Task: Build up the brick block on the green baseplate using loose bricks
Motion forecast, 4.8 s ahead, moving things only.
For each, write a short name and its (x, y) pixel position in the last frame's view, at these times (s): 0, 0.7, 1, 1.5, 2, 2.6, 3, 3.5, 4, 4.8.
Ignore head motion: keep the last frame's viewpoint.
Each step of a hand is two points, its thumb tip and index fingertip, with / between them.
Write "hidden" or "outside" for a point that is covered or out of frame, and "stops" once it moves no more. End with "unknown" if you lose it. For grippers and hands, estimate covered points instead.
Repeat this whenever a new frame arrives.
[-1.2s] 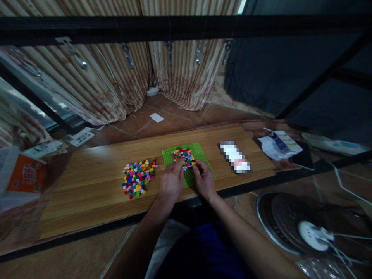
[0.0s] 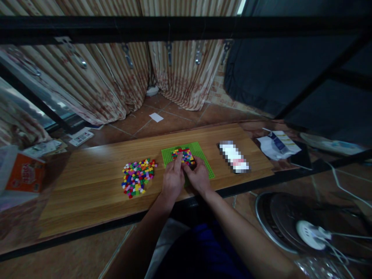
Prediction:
small purple brick: hidden hidden hidden (158, 163) (178, 167) (180, 168) (180, 166) hidden hidden hidden
left hand: (180, 168)/(182, 154) (170, 170)/(170, 158) (155, 167)/(156, 163) (158, 164)/(158, 164) (178, 167)/(179, 166) (178, 168)/(180, 168) (179, 167)/(180, 168) (177, 167)/(179, 166) (177, 168)/(179, 166) (159, 165)/(160, 161)
right hand: (183, 163)/(190, 157) (183, 163)/(190, 158) (186, 161)/(191, 157) (187, 162)/(190, 157) (191, 163)/(191, 158) (191, 164)/(191, 160) (191, 163)/(192, 160) (183, 165)/(191, 156) stops

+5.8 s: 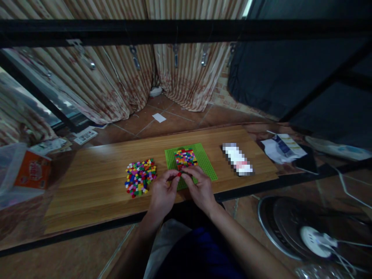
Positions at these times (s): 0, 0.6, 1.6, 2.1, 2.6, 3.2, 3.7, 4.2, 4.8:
small red brick: (180, 174) (181, 181) (182, 167) (182, 166) (183, 165) hidden hidden hidden hidden
left hand: (178, 177)/(181, 175) (181, 183)/(183, 184) (179, 182)/(180, 169) (180, 181)/(181, 168) (180, 181)/(181, 168) (172, 176)/(175, 173) (178, 170)/(180, 169) (178, 170)/(179, 168) (178, 172)/(182, 167)
right hand: (183, 176)/(180, 170) (184, 183)/(180, 181) (182, 168)/(182, 167) (185, 166)/(183, 166) (185, 165)/(183, 166) (195, 166)/(193, 166) (202, 173)/(199, 173) stops

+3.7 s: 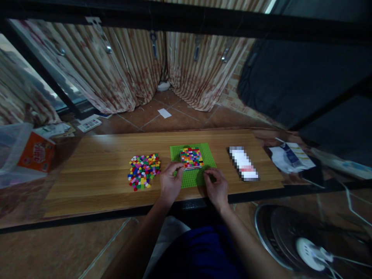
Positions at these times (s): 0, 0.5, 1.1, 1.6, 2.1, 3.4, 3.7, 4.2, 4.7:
green baseplate with multicolored brick block: (194, 164) (194, 164) (194, 164) (193, 164) (195, 167) (189, 170) stops
left hand: (183, 168)/(185, 167) (183, 167)/(183, 166) (183, 170)/(187, 165) (181, 174)/(184, 164) (182, 167)/(184, 156) (191, 171)/(183, 158) (172, 176)/(168, 164) (137, 173)/(147, 167) (140, 172)/(143, 170)
right hand: (206, 174)/(204, 173) (206, 174)/(203, 174) (206, 175)/(202, 174) (207, 172)/(203, 168) (202, 184)/(200, 179) (192, 154)/(193, 149) (203, 150)/(201, 148) (206, 152)/(204, 152) (207, 151)/(205, 152)

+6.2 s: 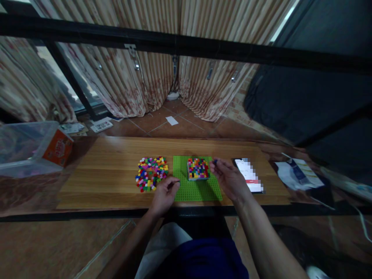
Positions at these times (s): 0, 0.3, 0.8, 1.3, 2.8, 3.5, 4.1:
small dark blue brick: (215, 162) (210, 154) (190, 158) (189, 158) hidden hidden hidden
small green brick: hidden hidden hidden hidden (177, 181) (179, 184) (200, 166)
right hand: (216, 161)/(215, 160) (210, 155)/(208, 154) (192, 158)/(187, 158) (191, 158)/(187, 159) (178, 185)/(174, 179) (182, 184)/(176, 183) (201, 170)/(198, 167)

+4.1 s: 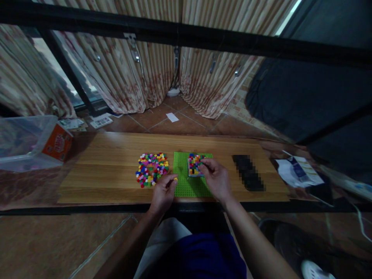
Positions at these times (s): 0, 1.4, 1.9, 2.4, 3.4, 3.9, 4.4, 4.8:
small green brick: (201, 162) (193, 155) (193, 155) (191, 154) hidden hidden hidden hidden
small yellow brick: (176, 179) (176, 180) (176, 180) (177, 180) (176, 178) (176, 180) (188, 168) (197, 158)
right hand: (201, 166)/(199, 163) (194, 157)/(192, 157) (195, 157)/(193, 158) (192, 153)/(191, 155) (200, 152)/(195, 154) (178, 185)/(172, 177) (178, 185)/(174, 184) (198, 162)/(195, 159)

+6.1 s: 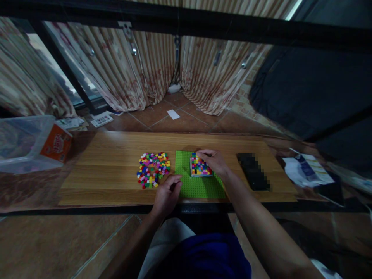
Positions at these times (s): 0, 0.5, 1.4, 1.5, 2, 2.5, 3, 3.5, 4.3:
left hand: (181, 183)/(183, 178) (182, 184)/(184, 178) (165, 193)/(169, 188) (166, 193)/(170, 188) (165, 186)/(166, 180) (180, 185)/(179, 188) (189, 185)/(187, 186) (183, 184)/(182, 185) (183, 186)/(183, 185)
right hand: (196, 153)/(195, 154) (196, 155)/(195, 154) (173, 171)/(167, 170) (171, 172)/(165, 170) (171, 172)/(166, 171) (180, 185)/(172, 182) (195, 185)/(187, 179) (214, 163)/(209, 159) (197, 155)/(194, 153)

